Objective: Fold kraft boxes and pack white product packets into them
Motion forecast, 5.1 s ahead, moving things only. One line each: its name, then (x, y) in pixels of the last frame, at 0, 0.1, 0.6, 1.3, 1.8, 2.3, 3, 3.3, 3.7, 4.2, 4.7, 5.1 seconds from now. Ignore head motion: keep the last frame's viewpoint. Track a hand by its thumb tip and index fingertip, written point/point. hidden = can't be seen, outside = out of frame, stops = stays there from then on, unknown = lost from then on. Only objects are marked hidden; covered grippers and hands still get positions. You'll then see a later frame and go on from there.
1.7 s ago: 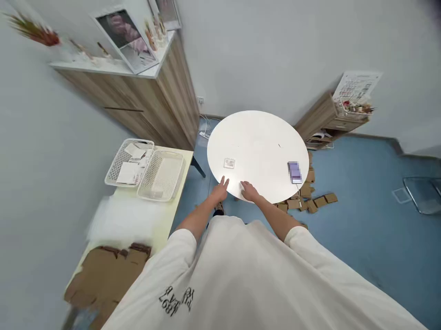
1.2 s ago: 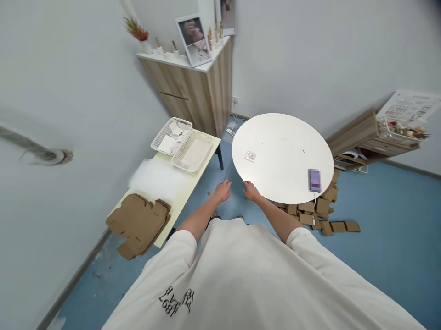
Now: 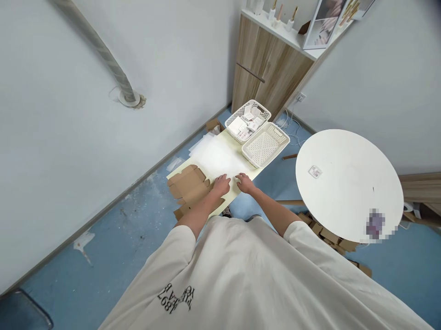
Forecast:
translucent white wrapping sheet: (217, 158) (217, 158) (220, 158) (217, 158) (226, 160) (275, 172) (316, 190) (318, 188) (318, 186) (325, 190) stops
left hand: (227, 184)/(230, 182) (227, 184)/(229, 182) (223, 178)/(228, 176) (225, 176)/(230, 171) (239, 179)/(244, 172) (277, 183)/(282, 178) (316, 197)/(319, 193) (312, 192)/(314, 189) (310, 189)/(312, 188) (324, 196)/(327, 190) (330, 191)/(333, 187) (317, 174)/(322, 173)
right hand: (238, 183)/(236, 177) (238, 183)/(236, 177) (239, 184)/(236, 178) (236, 167)/(239, 160) (256, 165)/(253, 158) (307, 178)/(307, 168) (351, 199)/(347, 191) (351, 196)/(346, 188) (346, 191)/(347, 183) (341, 200)/(338, 193) (339, 203)/(335, 197) (337, 200)/(332, 194)

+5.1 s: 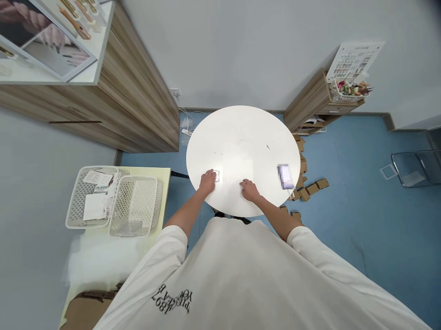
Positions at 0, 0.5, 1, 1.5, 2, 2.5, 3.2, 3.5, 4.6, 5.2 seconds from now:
small white product packet: (214, 176) (223, 177) (239, 179) (239, 179) (239, 179) (239, 179) (238, 179) (242, 178) (238, 183) (237, 177)
left hand: (211, 184)/(217, 177) (221, 183)/(224, 176) (237, 186)/(241, 178) (237, 186)/(240, 179) (236, 198)/(235, 187) (231, 186)/(233, 183) (236, 188)/(242, 182) (233, 184)/(240, 178) (235, 185)/(236, 185) (233, 187)/(237, 175)
right hand: (244, 190)/(240, 184) (248, 193)/(243, 189) (248, 198)/(245, 191) (249, 197)/(246, 192) (249, 188)/(248, 188) (247, 182)/(247, 182) (248, 178)/(247, 177) (250, 177)/(248, 170) (241, 185)/(239, 184) (242, 174)/(241, 169)

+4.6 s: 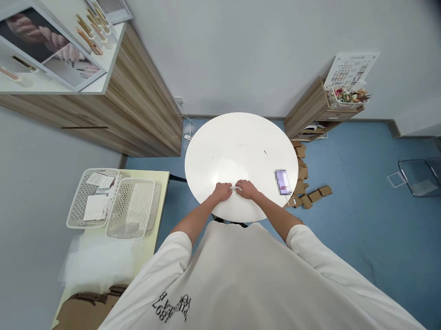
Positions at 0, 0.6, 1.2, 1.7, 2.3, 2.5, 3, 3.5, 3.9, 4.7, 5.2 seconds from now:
small white product packet: (234, 188) (234, 182) (235, 187) (233, 187) (232, 187) (230, 188) (225, 188) (226, 188) (227, 189) hidden hidden
left hand: (230, 190)/(232, 189) (230, 191)/(233, 180) (231, 194)/(233, 182) (228, 196)/(236, 188) (225, 197)/(233, 190) (224, 196)/(232, 188) (220, 192)/(218, 187) (221, 189)/(215, 186) (222, 189)/(218, 185) (230, 190)/(232, 186) (226, 192)/(232, 185)
right hand: (237, 190)/(236, 188) (238, 179)/(238, 174) (242, 188)/(248, 185) (241, 188)/(248, 186) (239, 188)/(239, 184) (236, 189)/(235, 184) (233, 190)/(232, 184) (233, 190)/(232, 183) (233, 190)/(232, 184) (238, 193)/(233, 183) (239, 193)/(234, 186)

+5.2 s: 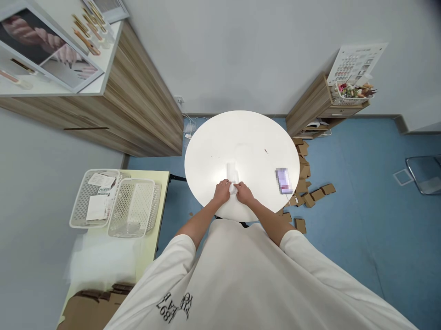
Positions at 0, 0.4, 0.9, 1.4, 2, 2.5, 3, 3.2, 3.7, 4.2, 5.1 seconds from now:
small white product packet: hidden hidden hidden hidden (231, 178) (229, 177) (211, 174) (207, 173) stops
translucent white wrapping sheet: (232, 179) (233, 178) (232, 182) (231, 177) (231, 178) (229, 177) (211, 174) (207, 173) stops
left hand: (226, 192)/(232, 185) (226, 193)/(233, 184) (231, 198)/(232, 189) (230, 187)/(229, 184) (229, 191)/(228, 179) (226, 191)/(228, 180) (209, 188)/(209, 176) (205, 187)/(206, 175) (204, 186)/(206, 175) (207, 200)/(206, 189) (170, 274)/(162, 261)
right hand: (239, 193)/(234, 186) (241, 195)/(234, 185) (238, 196)/(235, 191) (236, 185)/(234, 182) (237, 181)/(235, 177) (234, 186)/(233, 178) (214, 183)/(213, 174) (211, 183)/(209, 174) (213, 183)/(213, 176) (219, 197)/(217, 190) (179, 257)/(173, 249)

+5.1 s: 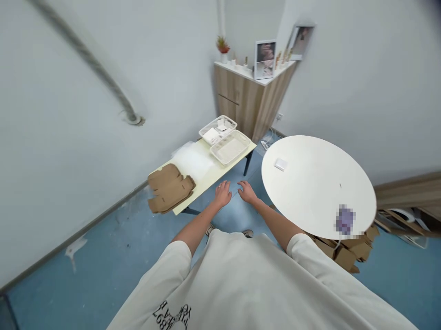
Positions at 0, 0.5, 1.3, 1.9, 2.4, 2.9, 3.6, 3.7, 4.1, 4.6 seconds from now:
brown kraft box blank: (170, 187) (170, 187) (173, 186) (169, 184) (170, 170) (227, 151) (302, 179) (304, 181) (308, 179) (301, 185)
left hand: (230, 192)/(230, 183) (179, 202)/(179, 195) (168, 205)/(172, 203) (162, 202)/(168, 194) (160, 188)/(162, 174) (217, 172)/(222, 159) (292, 188)/(302, 183) (293, 188)/(304, 185) (292, 183)/(302, 183) (288, 189)/(295, 189)
right hand: (239, 190)/(237, 183) (192, 194)/(188, 189) (181, 197)/(179, 196) (177, 192)/(173, 189) (178, 175)/(172, 168) (235, 165)/(232, 157) (313, 196)/(311, 187) (314, 197)/(312, 189) (313, 194)/(311, 188) (305, 200)/(303, 197)

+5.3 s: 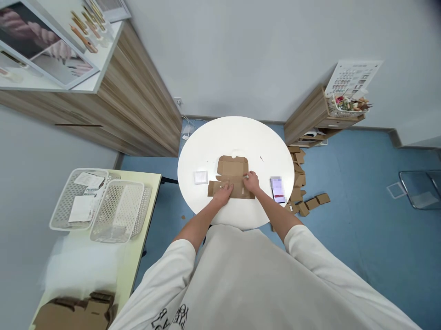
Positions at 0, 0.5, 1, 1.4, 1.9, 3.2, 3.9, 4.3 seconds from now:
left hand: (228, 197)/(233, 186) (227, 197)/(233, 185) (226, 198)/(233, 188) (212, 197)/(212, 185) (217, 194)/(219, 185) (222, 200)/(224, 195) (223, 197)/(227, 188) (224, 196)/(229, 185)
right hand: (246, 178)/(245, 175) (248, 177)/(244, 180) (235, 197)/(237, 180) stops

